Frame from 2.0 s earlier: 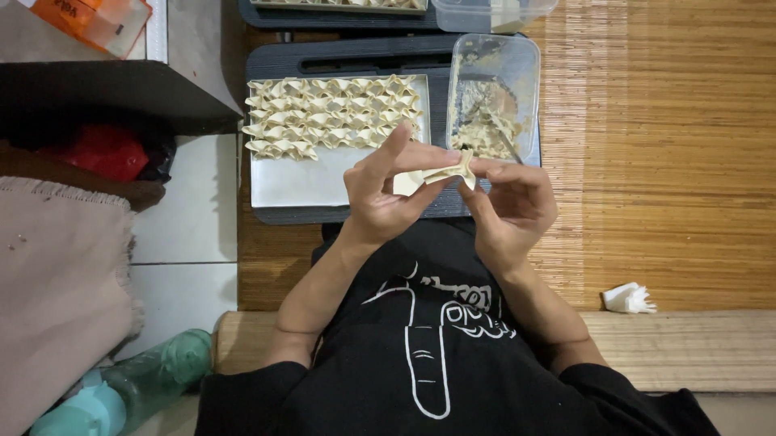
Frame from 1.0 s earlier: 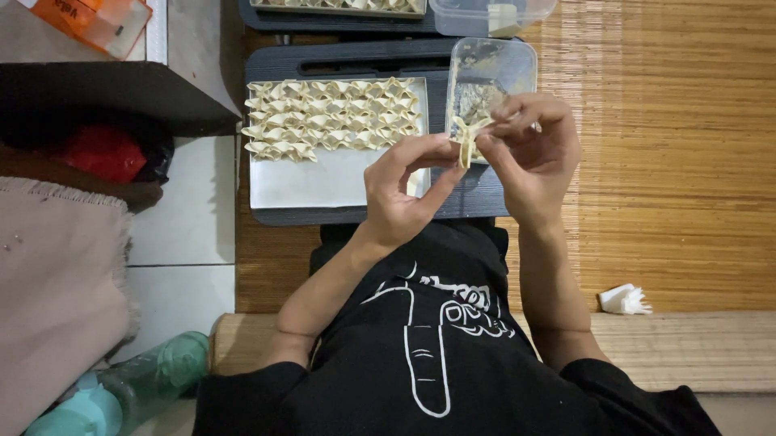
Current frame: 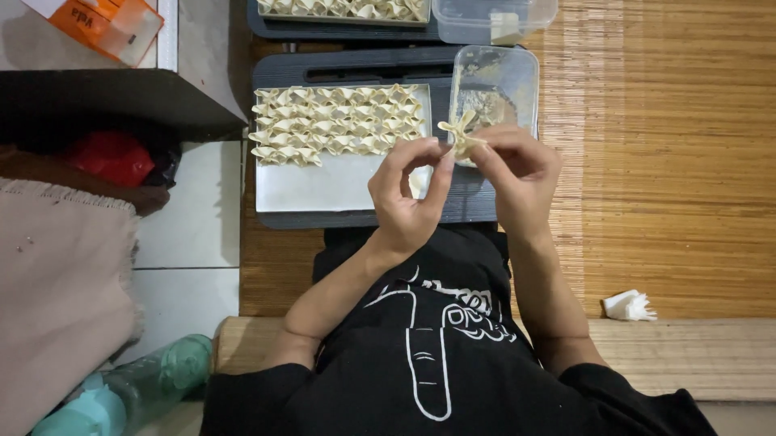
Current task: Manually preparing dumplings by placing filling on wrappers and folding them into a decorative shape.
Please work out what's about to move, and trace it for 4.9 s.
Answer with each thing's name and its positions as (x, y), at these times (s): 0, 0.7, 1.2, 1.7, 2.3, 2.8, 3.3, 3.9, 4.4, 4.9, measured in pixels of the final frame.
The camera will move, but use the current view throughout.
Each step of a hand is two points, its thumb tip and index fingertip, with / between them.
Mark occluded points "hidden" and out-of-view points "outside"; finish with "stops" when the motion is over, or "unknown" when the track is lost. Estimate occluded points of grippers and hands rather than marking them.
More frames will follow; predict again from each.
folded flower-shaped dumpling: (460, 134) (454, 147) (452, 151) (452, 146) (460, 166) (467, 166) (455, 159) (462, 163) (460, 163) (466, 157)
left hand: (454, 160)/(439, 137) (420, 140)/(440, 108) (432, 152)/(449, 139) (435, 149)/(447, 133) (447, 165)/(455, 148) (462, 175)/(460, 154) (450, 169)/(444, 155) (460, 172)/(433, 146) (452, 168)/(422, 152) (452, 175)/(412, 141)
right hand: (469, 144)/(475, 141) (465, 147)/(472, 140) (493, 131)/(473, 123) (461, 153)/(468, 138) (457, 182)/(473, 159) (464, 167)/(472, 154) (466, 171)/(480, 147) (461, 163)/(467, 151) (469, 164)/(476, 142) (463, 163)/(474, 153)

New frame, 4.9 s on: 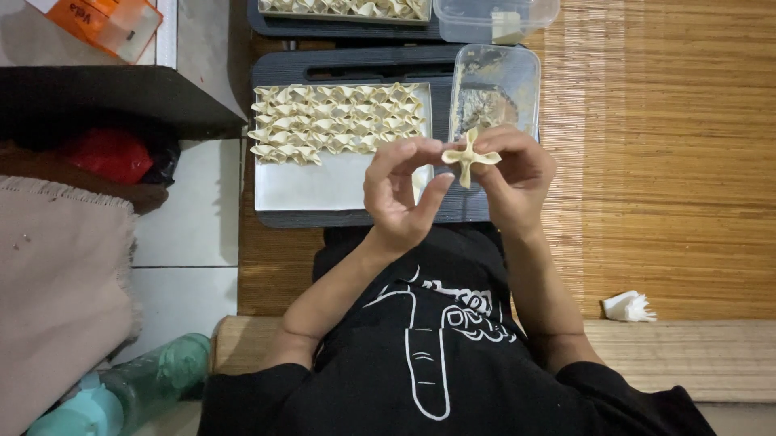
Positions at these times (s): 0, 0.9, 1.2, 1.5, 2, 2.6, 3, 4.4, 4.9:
folded flower-shaped dumpling: (468, 156) (448, 147) (453, 148) (437, 165) (428, 158) (428, 168) (383, 173) (334, 152) (333, 154)
left hand: (455, 174)/(415, 139) (441, 157)/(410, 137) (439, 163)/(412, 136) (435, 172)/(407, 138) (423, 166)/(393, 149) (417, 178)/(374, 139) (362, 186)/(321, 159) (307, 188)/(290, 171) (323, 187)/(317, 172)
right hand: (465, 162)/(476, 152) (444, 162)/(462, 145) (450, 153)/(458, 144) (439, 172)/(446, 162) (439, 170)/(454, 149) (425, 171)/(431, 156) (370, 181)/(373, 165) (328, 164)/(314, 143) (328, 170)/(315, 137)

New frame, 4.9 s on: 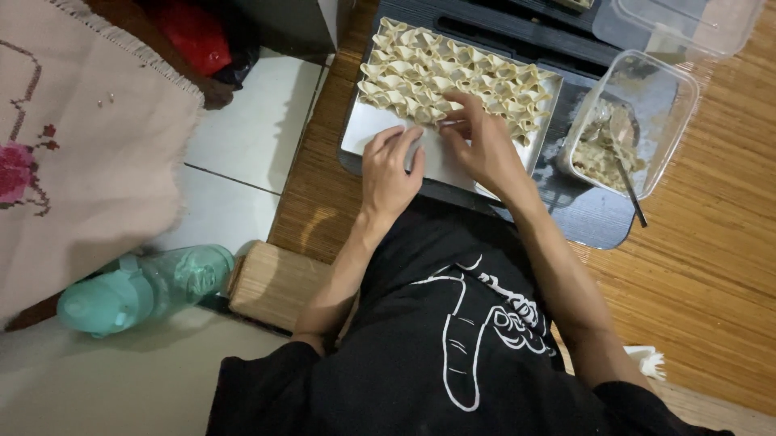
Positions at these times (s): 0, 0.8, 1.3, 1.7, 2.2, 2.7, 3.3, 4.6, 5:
square dumpling wrapper / dumpling: (485, 190) (485, 190) (496, 176) (516, 171) (531, 173) (535, 176) (536, 176) (562, 152) (548, 141)
metal fork: (624, 177) (624, 177) (665, 157) (714, 129) (698, 157) (694, 164) (699, 168) (670, 173) (702, 170)
left hand: (423, 148)/(422, 131) (510, 186)/(511, 165) (524, 165)/(523, 165) (545, 170)/(550, 151) (562, 177)/(564, 152) (565, 179)/(575, 153) (565, 181)/(577, 150) (585, 161)/(594, 120) (566, 149)/(574, 112)
right hand: (446, 133)/(447, 94) (642, 218)/(669, 188) (681, 170)/(679, 167) (745, 122)/(722, 123) (729, 152)/(699, 151) (722, 159)/(691, 158) (725, 161)/(694, 164) (707, 187)/(689, 184) (736, 185)/(720, 182)

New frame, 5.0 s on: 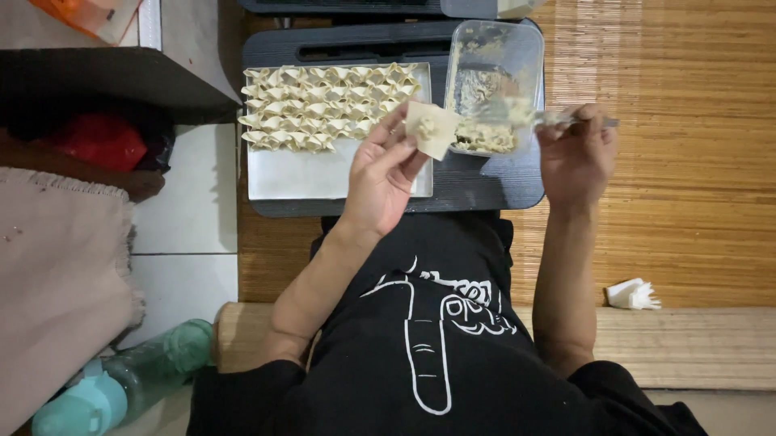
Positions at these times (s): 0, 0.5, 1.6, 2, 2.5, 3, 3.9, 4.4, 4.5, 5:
square dumpling wrapper / dumpling: (430, 128) (425, 119) (437, 144) (432, 153) (427, 165) (429, 162) (442, 163) (454, 149) (459, 146) (452, 138)
metal fork: (541, 117) (510, 118) (471, 100) stops
left hand: (410, 142)/(408, 104) (417, 148)/(398, 91) (437, 162)/(410, 110) (441, 173)/(411, 125) (432, 174)/(399, 129) (433, 170)/(394, 124) (439, 165)/(398, 113) (450, 176)/(411, 107) (456, 181)/(429, 115) (450, 161)/(436, 132)
right hand: (594, 116)/(581, 117) (518, 127)/(519, 121) (443, 156)/(457, 149) (438, 163)/(454, 158) (436, 173)/(451, 162) (435, 165)/(450, 157) (442, 176)/(454, 159) (459, 158)/(461, 147) (465, 148)/(471, 138) (454, 157)/(466, 141)

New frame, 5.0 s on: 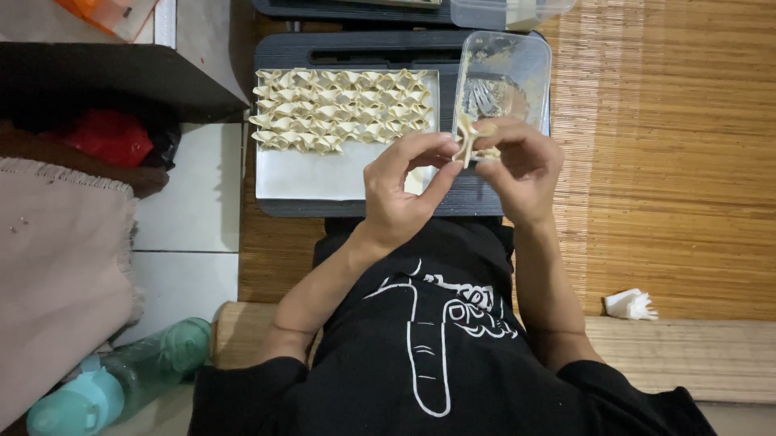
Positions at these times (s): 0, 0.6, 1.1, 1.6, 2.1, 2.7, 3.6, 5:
square dumpling wrapper / dumpling: (468, 140) (461, 131) (454, 148) (456, 148) (457, 149) (465, 156) (472, 168) (464, 162)
left hand: (465, 162)/(454, 133) (454, 155)/(433, 123) (438, 137)/(461, 121) (439, 149)/(454, 135) (445, 149)/(458, 133) (453, 155)/(460, 135) (469, 171)/(466, 159) (460, 166)/(444, 148)
right hand: (468, 159)/(479, 145) (468, 139)/(471, 133) (474, 138)/(469, 140) (477, 143)/(485, 139) (475, 149)/(480, 133) (468, 163)/(478, 143) (466, 166)/(473, 160) (470, 162)/(479, 138)

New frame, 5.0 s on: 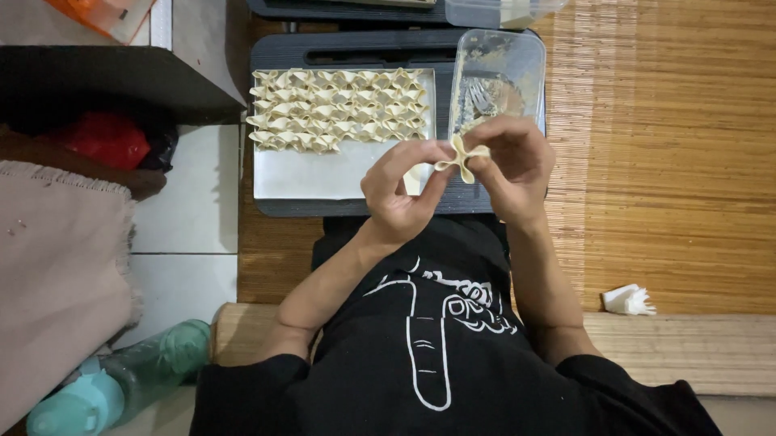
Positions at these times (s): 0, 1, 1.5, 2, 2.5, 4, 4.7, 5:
square dumpling wrapper / dumpling: (461, 157) (459, 158) (461, 145) (456, 152) (456, 145) (340, 148) (341, 144) (344, 143)
left hand: (457, 161)/(440, 143) (455, 164)/(425, 128) (446, 157)/(424, 125) (454, 157)/(430, 124) (450, 156)/(428, 133) (295, 170)/(288, 159) (333, 175)/(336, 162) (336, 176)/(337, 162)
right hand: (466, 158)/(475, 134) (460, 157)/(467, 143) (458, 149)/(467, 138) (456, 152)/(459, 144) (451, 153)/(466, 144) (353, 148)/(346, 141) (346, 145)/(351, 140) (360, 145)/(356, 135)

